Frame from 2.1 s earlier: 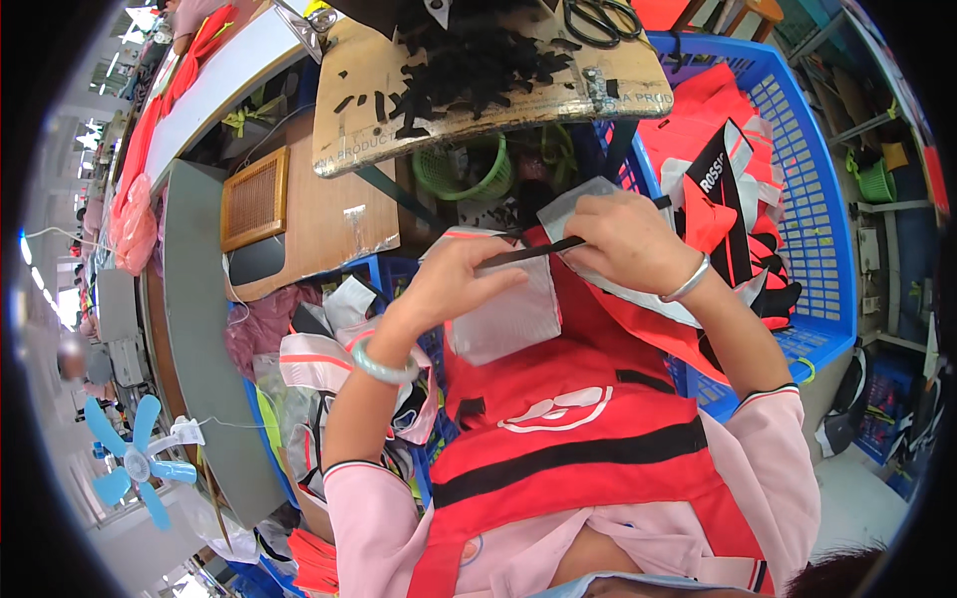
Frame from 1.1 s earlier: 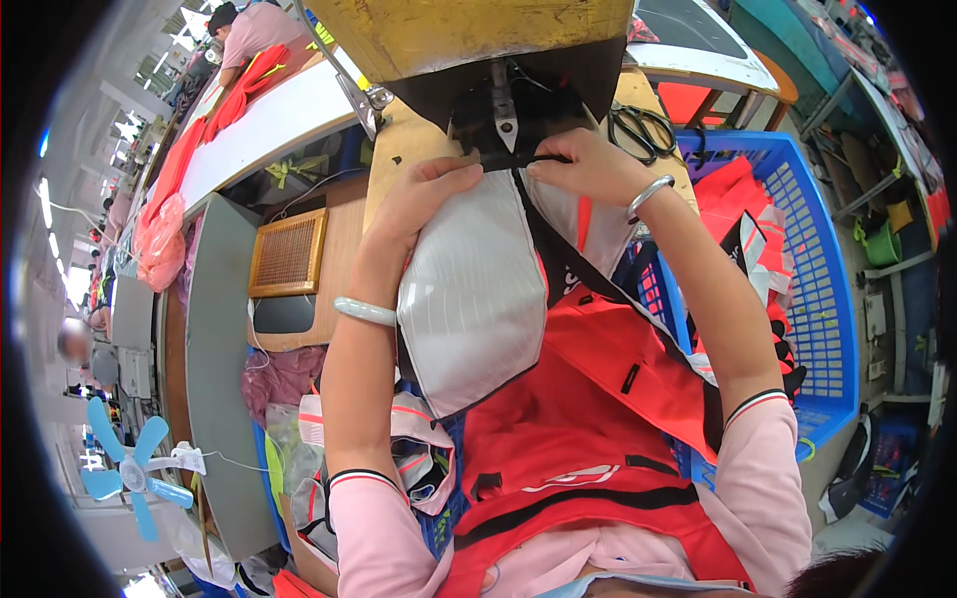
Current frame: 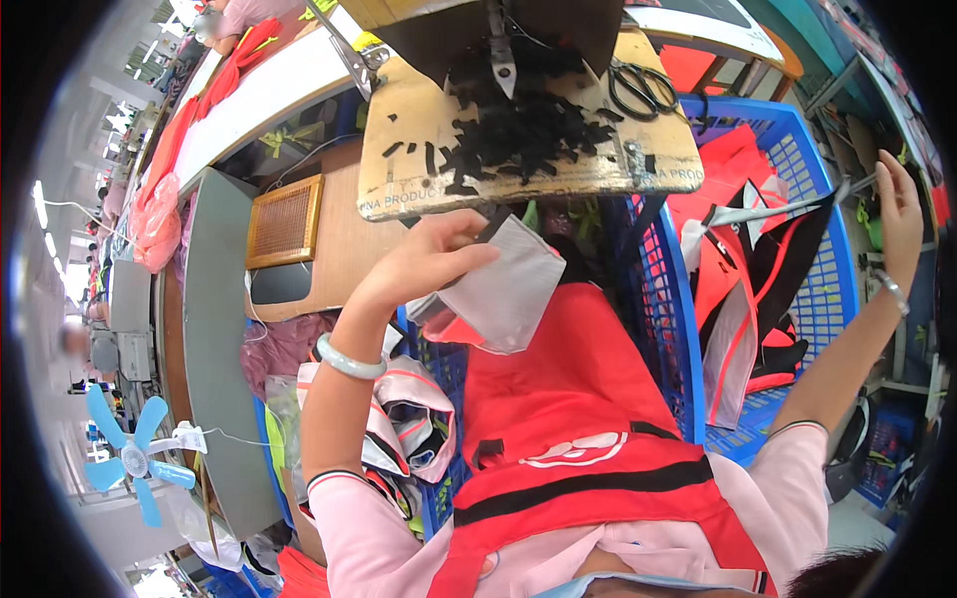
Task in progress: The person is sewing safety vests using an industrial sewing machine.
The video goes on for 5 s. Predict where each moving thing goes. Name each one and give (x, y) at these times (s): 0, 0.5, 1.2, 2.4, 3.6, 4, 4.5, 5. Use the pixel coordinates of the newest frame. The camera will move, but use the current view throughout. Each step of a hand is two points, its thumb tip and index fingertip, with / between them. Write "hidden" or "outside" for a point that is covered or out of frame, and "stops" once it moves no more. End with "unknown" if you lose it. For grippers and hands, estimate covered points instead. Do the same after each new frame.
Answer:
orange and silver safety vest with black trim: (493, 292) (549, 362) (527, 359) (504, 240) (500, 327) (521, 388) (557, 348) (504, 250)
left hand: (497, 251)/(494, 243) (571, 291)/(583, 287) (529, 288)/(523, 276) (492, 113)/(492, 111) (494, 257)/(488, 255) (578, 290)/(561, 295) (520, 270)/(531, 244) (494, 171)/(493, 163)
right hand: (866, 160)/(861, 146) (558, 337)/(551, 320) (575, 276)/(575, 263) (534, 106)/(534, 118) (562, 307)/(556, 295) (490, 345)/(495, 319) (567, 270)/(563, 249) (545, 165)/(547, 154)

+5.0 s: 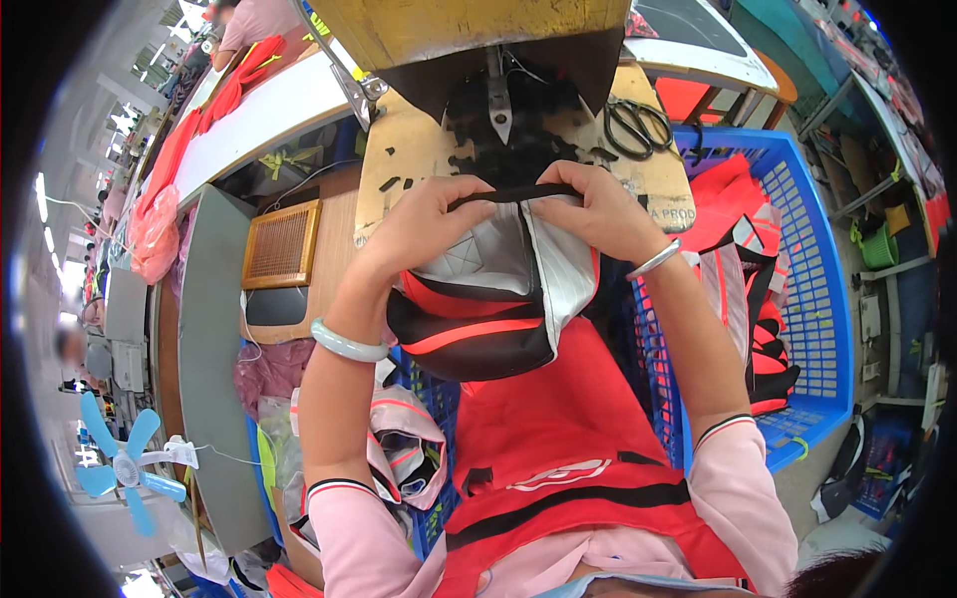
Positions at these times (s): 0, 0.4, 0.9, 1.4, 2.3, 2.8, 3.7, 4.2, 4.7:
orange and silver safety vest with black trim: (496, 292) (477, 252) (482, 250) (512, 373) (550, 373) (540, 301) (521, 339) (568, 404) (576, 384)
left hand: (489, 213)/(488, 204) (487, 174)/(485, 170) (483, 158)/(478, 149) (528, 293)/(532, 283) (491, 263)/(489, 255) (481, 176)/(472, 186) (473, 241)/(460, 247) (532, 246)/(576, 267) (523, 282)/(528, 270)
right hand: (538, 209)/(541, 196) (529, 173)/(531, 166) (525, 153)/(526, 147) (540, 373)/(509, 338) (572, 247)/(579, 238) (544, 160)/(554, 165) (590, 310)/(598, 303) (567, 323)/(575, 299) (568, 289)/(578, 281)

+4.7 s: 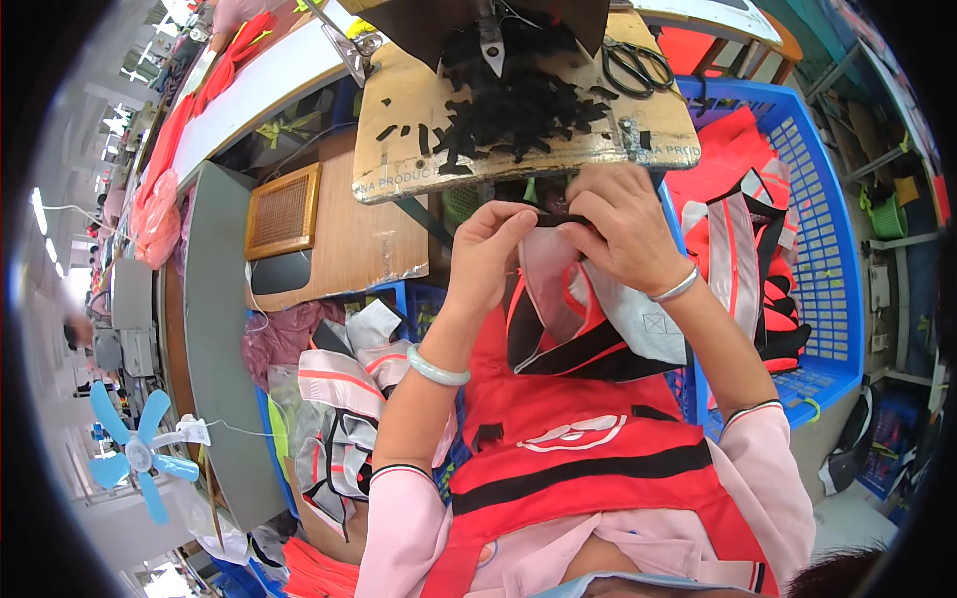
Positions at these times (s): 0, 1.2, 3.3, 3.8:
orange and silver safety vest with black trim: (583, 314) (603, 250) hidden (748, 267)
left hand: (526, 219)/(530, 207) (494, 94)/(493, 100) (360, 400)/(342, 409) (399, 321)/(383, 288)
right hand: (572, 223)/(582, 215) (551, 86)/(556, 101) unknown

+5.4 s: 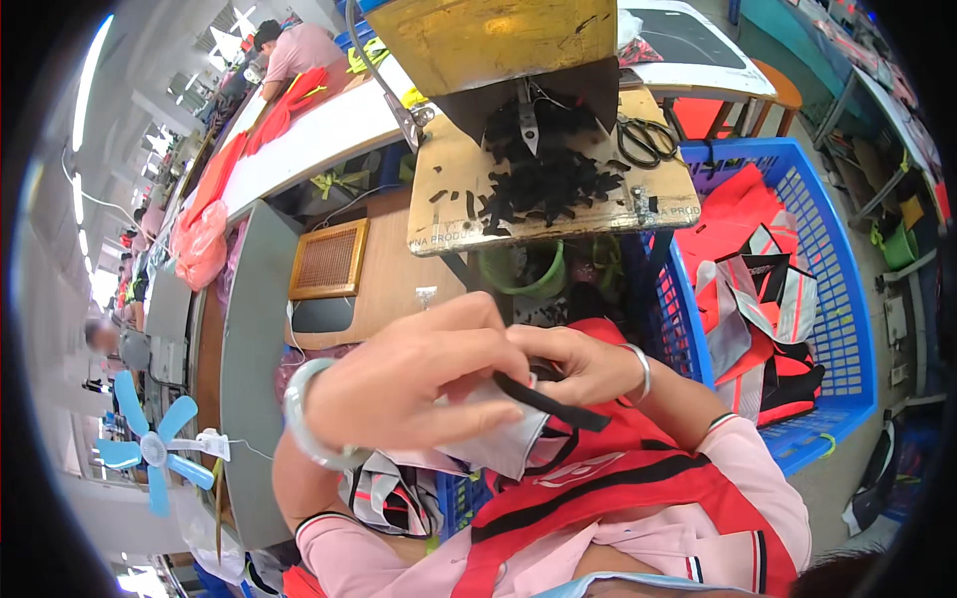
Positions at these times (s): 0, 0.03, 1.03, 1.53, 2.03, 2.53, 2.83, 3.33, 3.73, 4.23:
orange and silver safety vest with black trim: (493, 437) (493, 435) (518, 304) (526, 284) (526, 279) (520, 367) (559, 376) (533, 429) (539, 398) (531, 325)
left hand: (501, 425)/(507, 380) (515, 408)/(520, 366) (523, 197)/(516, 203) (519, 169)/(511, 176) (507, 168)/(503, 172) (557, 296)/(555, 291) (571, 321)/(571, 309) (578, 390)/(566, 370) (550, 328)/(539, 323) (517, 225)/(518, 226)
right hand: (532, 395)/(480, 350) (537, 391)/(489, 350) (555, 180)/(555, 191) (548, 155)/(549, 167) (577, 135)/(570, 142) (572, 322)/(550, 327) (630, 292)/(615, 292) (577, 395)/(588, 376) (600, 335)/(590, 320) (573, 226)/(577, 233)

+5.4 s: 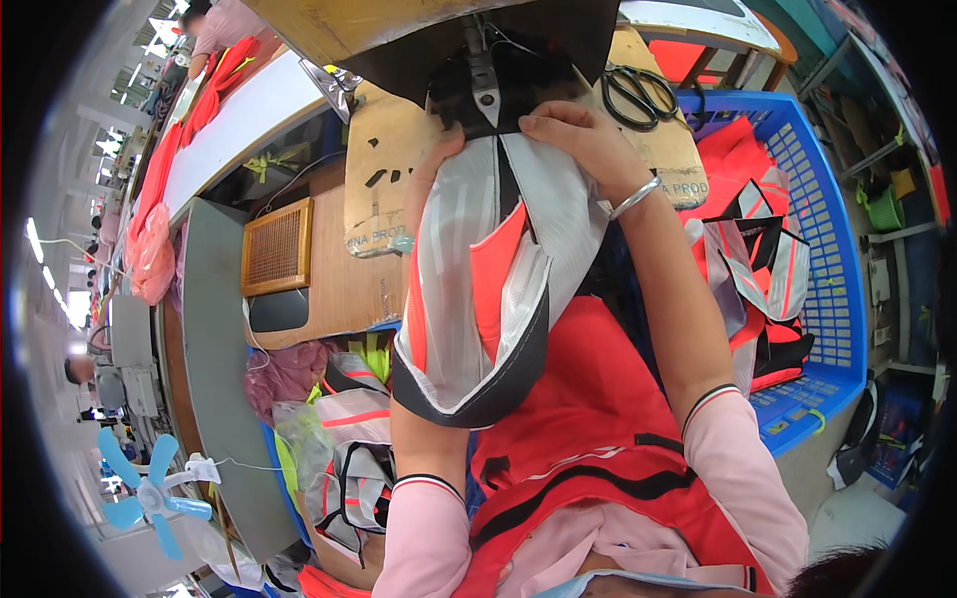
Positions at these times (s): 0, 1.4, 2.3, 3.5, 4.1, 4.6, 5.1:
orange and silver safety vest with black trim: (496, 277) (532, 384) (582, 391) (494, 248) (503, 235) (588, 373) (592, 376)
left hand: (452, 134)/(463, 137) (485, 245)/(490, 253) (552, 324)/(545, 296) (460, 150)/(457, 143) (446, 143)/(446, 139) (610, 262)/(605, 269) (505, 356)/(510, 335)
right hand: (525, 125)/(522, 135) (607, 272)/(604, 271) (585, 338)/(582, 291) (512, 141)/(519, 141) (544, 122)/(542, 118) (555, 342)/(538, 301) (594, 332)/(601, 316)

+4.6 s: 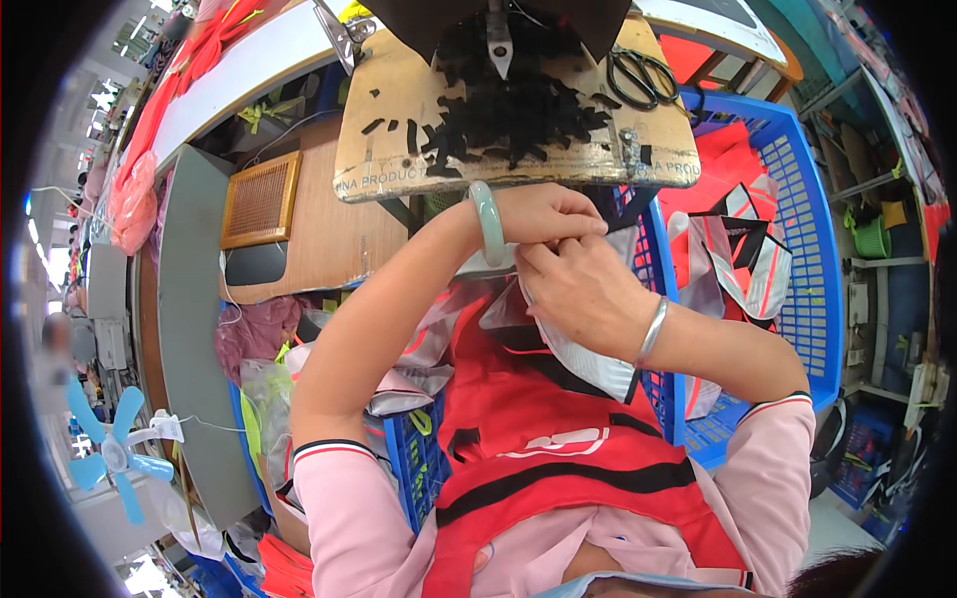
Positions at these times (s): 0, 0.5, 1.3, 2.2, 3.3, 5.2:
orange and silver safety vest with black trim: (568, 336) (573, 338) (544, 248) (557, 288) (637, 343) (792, 304)
orange and silver safety vest with black trim: (396, 374) (396, 374) (396, 374) (396, 374) (454, 326) (556, 301)
left hand: (599, 226)/(593, 237) (486, 311)/(492, 291) (464, 117)/(446, 112) (513, 188)/(517, 179) (451, 204)/(446, 194) (567, 278)/(562, 268)
right hand: (537, 302)/(524, 257) (580, 290)/(588, 276) (536, 108)/(544, 108) (573, 244)/(558, 229) (584, 201)/(583, 183) unknown

